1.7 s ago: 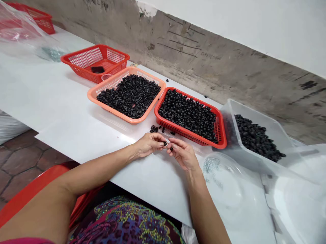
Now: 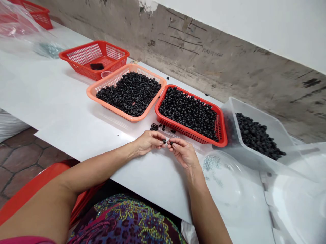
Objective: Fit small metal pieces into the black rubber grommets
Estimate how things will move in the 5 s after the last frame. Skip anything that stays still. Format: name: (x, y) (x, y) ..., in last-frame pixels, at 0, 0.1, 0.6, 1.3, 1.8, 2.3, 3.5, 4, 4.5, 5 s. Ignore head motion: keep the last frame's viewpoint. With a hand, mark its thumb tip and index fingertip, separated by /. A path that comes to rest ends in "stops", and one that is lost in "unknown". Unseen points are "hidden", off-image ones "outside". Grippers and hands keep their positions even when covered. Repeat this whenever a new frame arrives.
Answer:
black rubber grommet: (165, 141) (164, 141) (164, 142) (165, 142) (165, 144) (165, 148) hidden hidden (285, 124) hidden
left hand: (165, 144)/(166, 139) (165, 144)/(166, 139) (165, 144)/(165, 139) (165, 145)/(166, 141) (163, 146)/(167, 146) (163, 149)/(165, 150) (168, 149)/(172, 142) (170, 153)/(174, 145) (163, 136)/(163, 129) (155, 129)/(156, 122)
right hand: (172, 145)/(172, 140) (173, 144)/(172, 139) (172, 144)/(171, 141) (168, 145)/(166, 142) (168, 147)/(165, 146) (166, 149)/(166, 150) (167, 150)/(160, 146) (160, 152)/(154, 151) (273, 125)/(292, 119) (178, 138)/(174, 134)

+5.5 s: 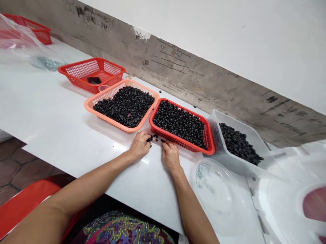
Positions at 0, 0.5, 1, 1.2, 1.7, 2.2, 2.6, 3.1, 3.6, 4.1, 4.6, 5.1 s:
left hand: (149, 142)/(153, 138) (149, 138)/(153, 136) (157, 124)/(160, 124) (161, 123)/(164, 127) (165, 122)/(169, 124) (160, 144)/(160, 139) (158, 142)/(157, 140) (158, 143)/(158, 139) (159, 148)/(159, 144) (158, 149)/(164, 146) (157, 145)/(159, 141) (159, 146)/(160, 142)

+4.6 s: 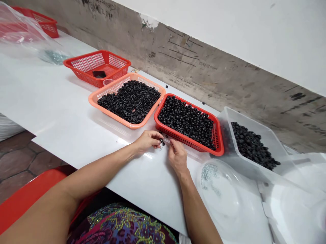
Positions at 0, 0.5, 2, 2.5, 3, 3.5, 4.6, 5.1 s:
black rubber grommet: (162, 141) (163, 142) (164, 144) (164, 147) (162, 149) (163, 147) (163, 150) (166, 152)
left hand: (161, 143)/(164, 139) (163, 145)/(165, 140) (162, 146)/(167, 144) (163, 148)/(168, 148) (160, 148)/(166, 150) (161, 149)/(166, 150) (160, 151)/(165, 154) (165, 152)/(169, 153)
right hand: (172, 145)/(168, 140) (165, 144)/(164, 146) (166, 147)/(165, 145) (166, 149)/(164, 147) (164, 149)/(161, 148) (164, 148)/(165, 148) (164, 152)/(164, 153) (169, 155)/(163, 148)

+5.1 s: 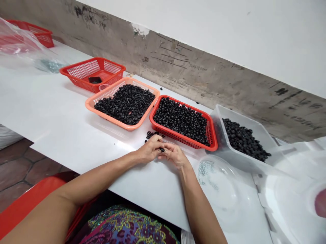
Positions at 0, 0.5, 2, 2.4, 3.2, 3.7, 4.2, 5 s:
black rubber grommet: (162, 150) (159, 148) (253, 144) hidden hidden hidden hidden hidden
black rubber grommet: hidden hidden hidden hidden hidden (178, 120) (162, 138) (157, 137)
left hand: (161, 150)/(166, 151) (166, 153)/(169, 143) (155, 132)/(157, 131) (150, 133)/(154, 131) (152, 135)/(156, 134) (156, 134)/(160, 132) (158, 136)/(160, 136) (158, 139)/(158, 135)
right hand: (165, 152)/(159, 146) (161, 151)/(156, 148) (232, 135)/(240, 124) (169, 145)/(164, 141) (169, 126)/(167, 128) (178, 119)/(181, 120) (163, 139)/(163, 140) (164, 145)/(162, 145)

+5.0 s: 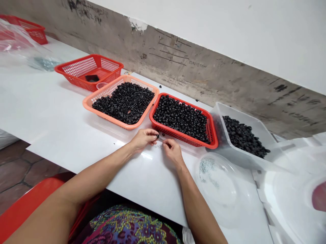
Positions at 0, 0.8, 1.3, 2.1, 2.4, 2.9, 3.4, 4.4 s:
black rubber grommet: (157, 136) (160, 143) (158, 137) (158, 138) (159, 140) (160, 141) (160, 141) (161, 144)
left hand: (158, 138)/(159, 134) (161, 145)/(163, 142) (159, 139)/(159, 135) (158, 139)/(159, 136) (159, 142)/(160, 138) (161, 143)/(161, 139) (161, 144)/(162, 141) (161, 146)/(163, 145)
right hand: (164, 144)/(162, 144) (163, 143)/(163, 145) (166, 140)/(164, 134) (165, 141)/(162, 140) (166, 141)/(164, 138) (165, 143)/(164, 140) (163, 143)/(163, 142) (163, 145)/(163, 145)

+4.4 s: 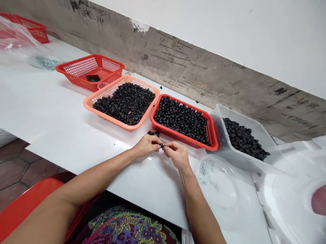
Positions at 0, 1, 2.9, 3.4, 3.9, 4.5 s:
left hand: (161, 147)/(164, 146) (164, 149)/(167, 148) (160, 144)/(164, 137) (157, 141)/(160, 135) (157, 140)/(157, 133) (157, 142)/(159, 136)

